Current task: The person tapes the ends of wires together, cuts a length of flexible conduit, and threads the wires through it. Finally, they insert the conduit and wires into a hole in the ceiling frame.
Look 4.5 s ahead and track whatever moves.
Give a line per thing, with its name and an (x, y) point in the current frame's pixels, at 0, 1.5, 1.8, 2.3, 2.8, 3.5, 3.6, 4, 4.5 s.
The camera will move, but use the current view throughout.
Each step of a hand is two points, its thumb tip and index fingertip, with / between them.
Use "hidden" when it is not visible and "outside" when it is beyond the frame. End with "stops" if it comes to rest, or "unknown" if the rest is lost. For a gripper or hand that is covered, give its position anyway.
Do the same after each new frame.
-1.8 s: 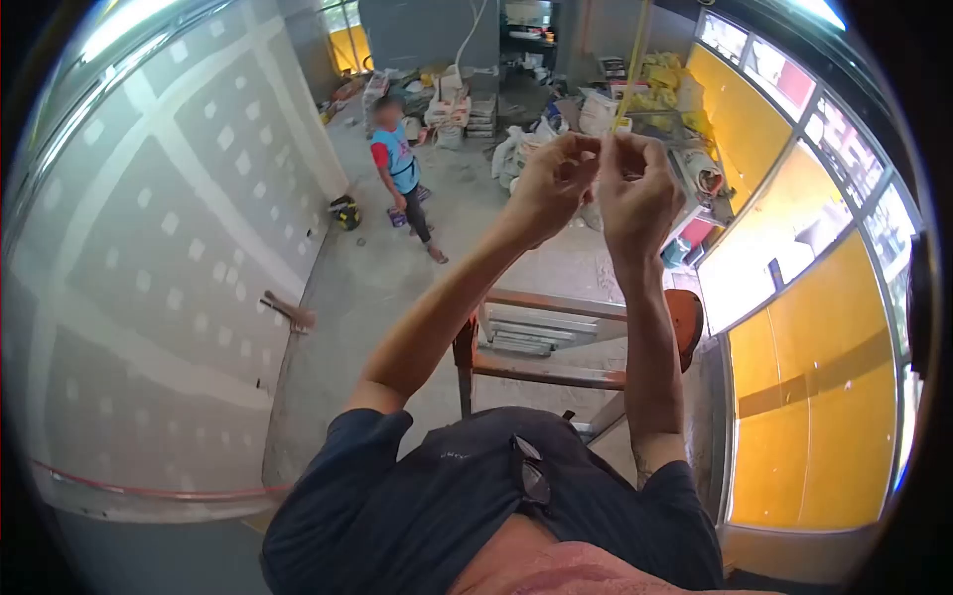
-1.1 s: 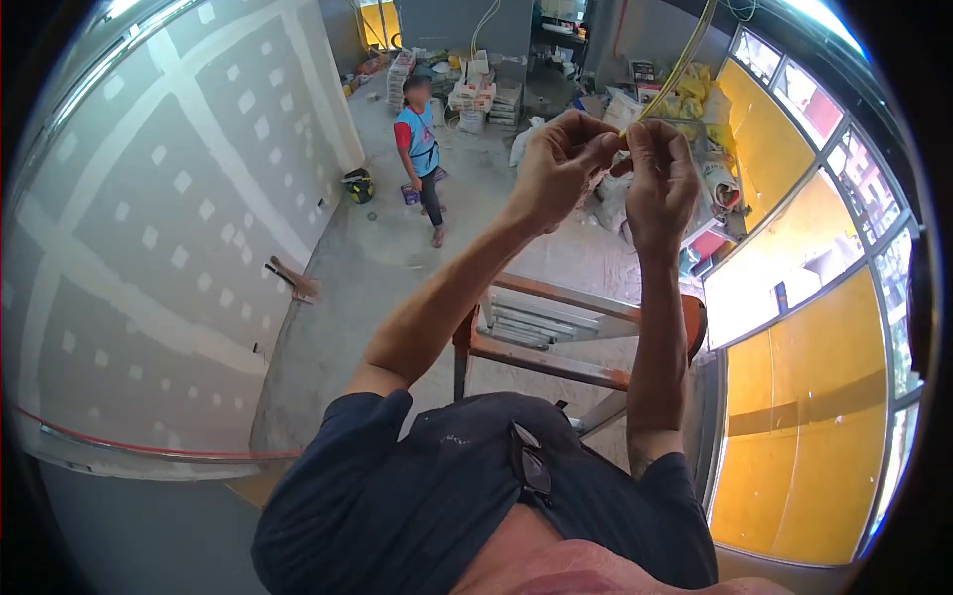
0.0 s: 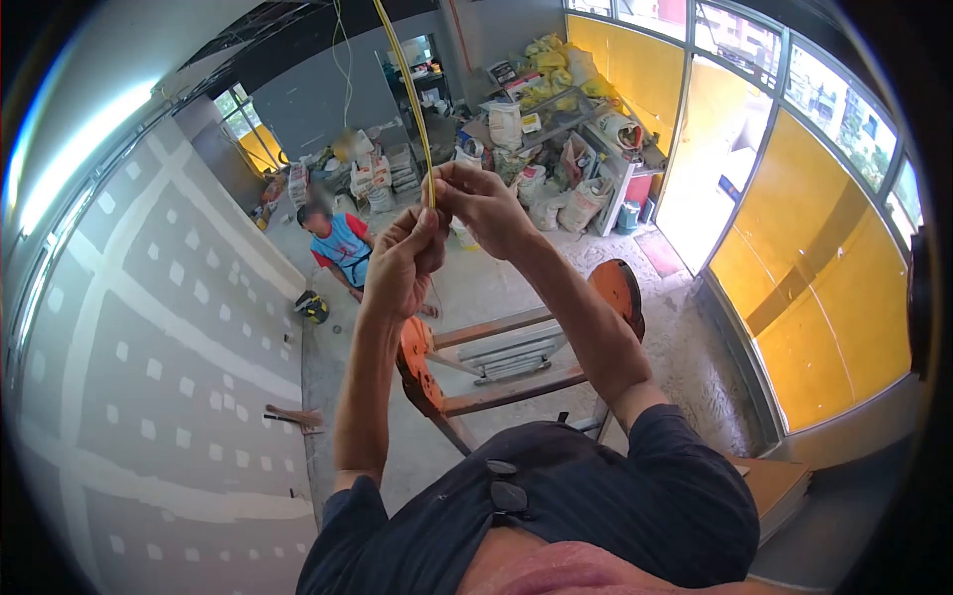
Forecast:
yellow and white wire bundle: (415, 112) (278, 176) (296, 148) (309, 103) (396, 103) (360, 172) (354, 171) (315, 189) (349, 176)
left hand: (427, 210)/(440, 216) (289, 268)/(304, 258) (306, 247)/(319, 239) (337, 222)/(347, 216) (394, 180)/(400, 176) (365, 198)/(361, 184) (359, 206)/(356, 191) (318, 237)/(315, 224) (350, 209)/(350, 199)
right hand: (435, 183)/(425, 185) (305, 70)/(328, 6) (390, 102)/(395, 52) (576, 57)/(582, 34) (391, 173)/(384, 155) (361, 147)/(358, 160) (354, 155)/(354, 168) (411, 233)/(408, 214) (354, 190)/(362, 186)

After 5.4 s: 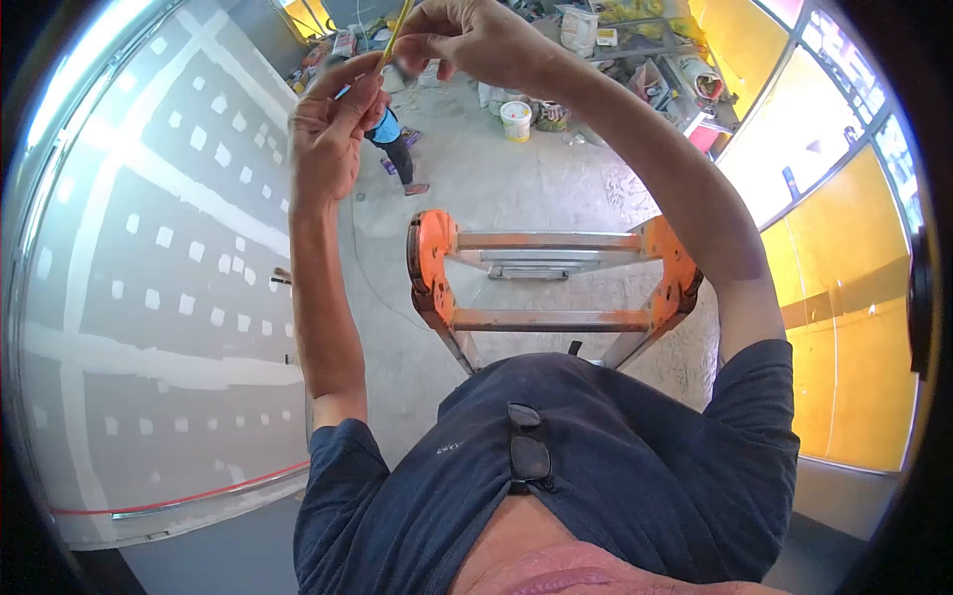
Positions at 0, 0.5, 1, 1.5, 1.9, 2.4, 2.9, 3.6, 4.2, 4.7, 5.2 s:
yellow and white wire bundle: (396, 33) (440, 22) outside (318, 39) (349, 40) (365, 26) outside outside outside (391, 9) outside
left hand: (372, 80)/(377, 57) (419, 99)/(427, 90) (419, 83)/(426, 74) (311, 134)/(313, 120) (344, 129)/(347, 115) (354, 121)/(360, 107) (374, 101)/(378, 89) (350, 102)/(355, 88) (370, 80)/(375, 67) (365, 84)/(368, 70) (374, 80)/(375, 66)
right hand: (401, 39)/(397, 45) (437, 72)/(430, 68) (452, 68)/(452, 41) (483, 207)/(471, 178) (500, 193)/(491, 163) (508, 204)/(496, 173) (532, 222)/(522, 192) (528, 221)/(520, 190) unknown

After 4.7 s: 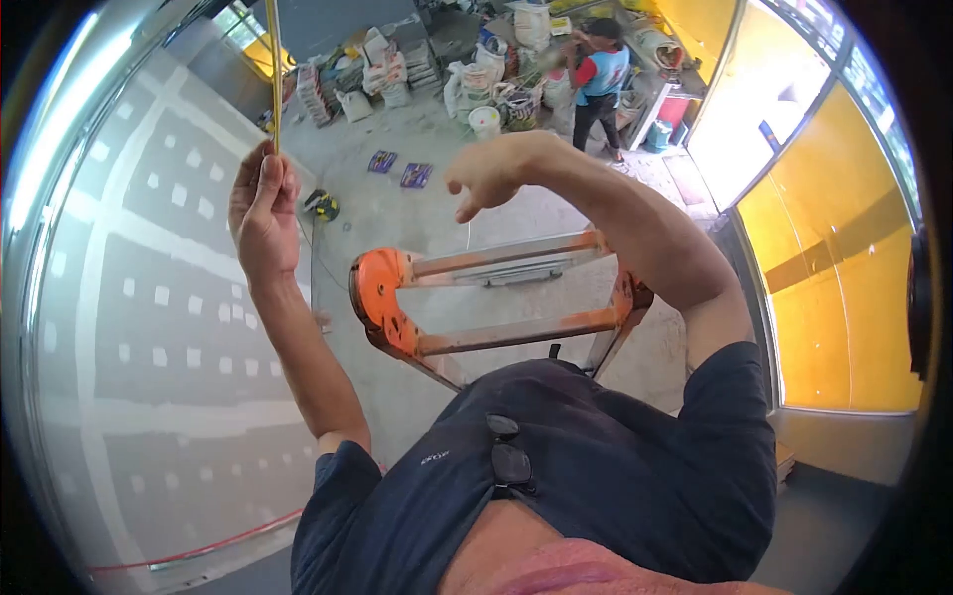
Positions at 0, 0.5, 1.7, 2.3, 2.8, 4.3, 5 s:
yellow and white wire bundle: (277, 82) (273, 8) outside outside (322, 27) (336, 53) (321, 90)
left hand: (270, 160)/(273, 143) (274, 156)/(277, 139) (307, 126)/(309, 110) (300, 141)/(307, 126) (306, 126)/(313, 115) (333, 145)/(338, 133) (332, 157)/(332, 138)
right hand: (467, 229)/(461, 197) (466, 224)/(465, 193) (452, 216)/(478, 196) (460, 220)/(481, 199) outside/(569, 32) (487, 234)/(490, 212) (584, 391)/(574, 399)

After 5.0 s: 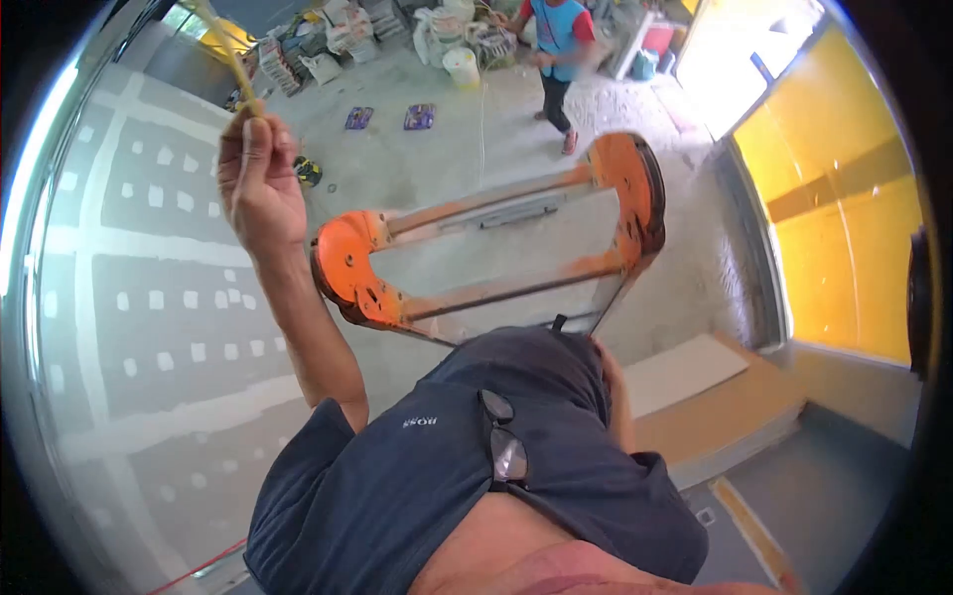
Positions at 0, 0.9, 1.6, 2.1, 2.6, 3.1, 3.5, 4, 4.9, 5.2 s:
yellow and white wire bundle: (231, 57) (232, 49) (216, 58) (215, 57) (211, 53) (218, 64) (208, 66) (194, 76) (243, 21) outside
red-handled pliers: hidden (599, 374) (603, 349) (598, 365) (608, 346) (611, 360) (644, 153) (565, 54) hidden hidden
left hand: (256, 127)/(255, 105) (271, 109)/(277, 90) (263, 120)/(267, 100) (260, 121)/(265, 98) (259, 124)/(268, 98) (254, 125)/(256, 104) (253, 127)/(257, 115) (261, 113)/(261, 101) (265, 89)/(272, 76) (293, 59)/(301, 48)
right hand: (592, 335)/(582, 343) (598, 375)/(593, 371) (586, 362)/(582, 353) (572, 384)/(574, 381) (598, 373)/(599, 363) (625, 378)/(622, 363) (646, 158)/(643, 152) (565, 52)/(568, 51) (562, 82)/(558, 79) outside

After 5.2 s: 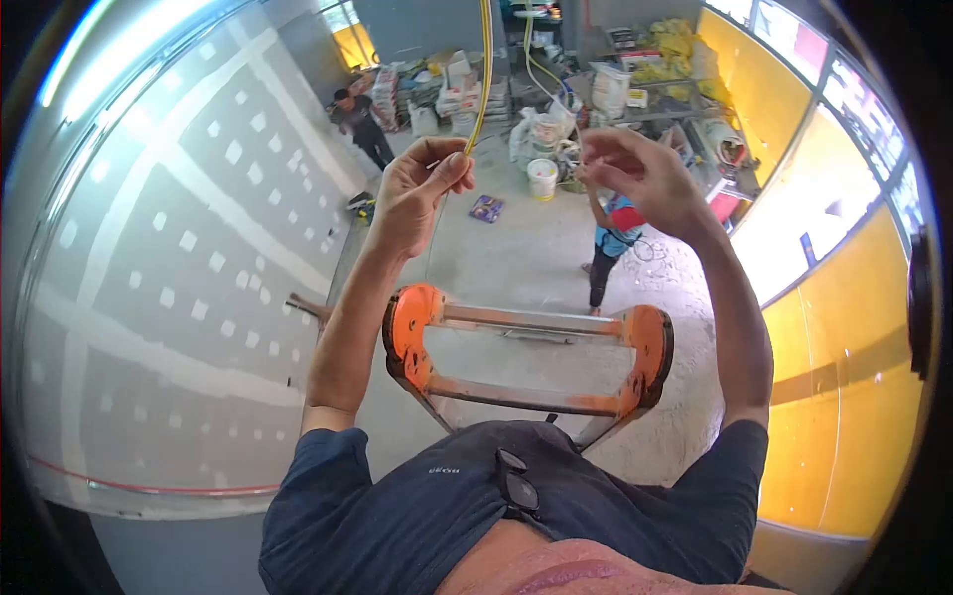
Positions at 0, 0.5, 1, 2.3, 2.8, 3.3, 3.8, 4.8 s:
yellow and white wire bundle: (485, 77) (462, 55) (453, 44) (452, 82) (442, 120) (445, 129) (447, 125) (422, 115)
left hand: (458, 157)/(464, 149) (422, 155)/(431, 145) (395, 156)/(407, 148) (445, 192)/(455, 182) (420, 206)/(423, 173) (410, 212)/(426, 211) (411, 216)/(431, 191) (389, 218)/(386, 206)
right hand: (595, 169)/(588, 142) (438, 124)/(438, 114) (413, 134)/(416, 128) (442, 136)/(443, 132) (441, 202)/(453, 198) (453, 209)/(448, 206) (459, 194)/(453, 193) (408, 215)/(411, 211)

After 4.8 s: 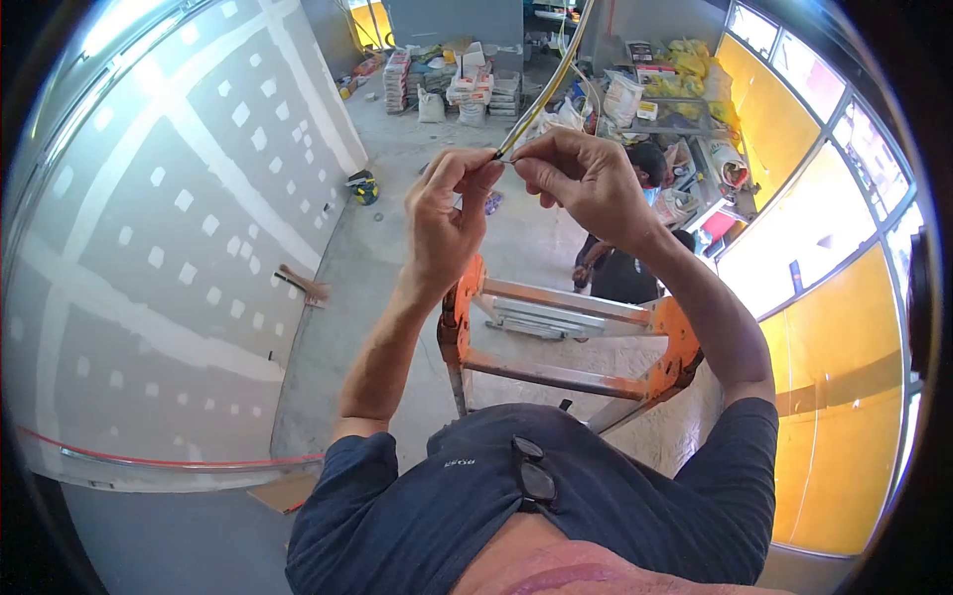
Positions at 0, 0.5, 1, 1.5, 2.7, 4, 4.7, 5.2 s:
yellow and white wire bundle: (554, 82) (555, 99) (522, 110) (514, 121) (514, 127) (536, 124) (550, 127) (536, 48)
left hand: (498, 169)/(493, 158) (485, 184)/(483, 192) (473, 197)/(469, 189) (477, 201)/(482, 203) (490, 198)/(487, 192) (506, 204)/(500, 208) (499, 197)/(497, 192) (486, 176)/(484, 176)
right hand: (524, 169)/(521, 168) (530, 189)/(518, 177) (510, 194)/(504, 191) (524, 202)/(514, 197) (523, 194)/(517, 191) (542, 198)/(532, 193) (549, 193)/(535, 187) (539, 184)/(527, 176)

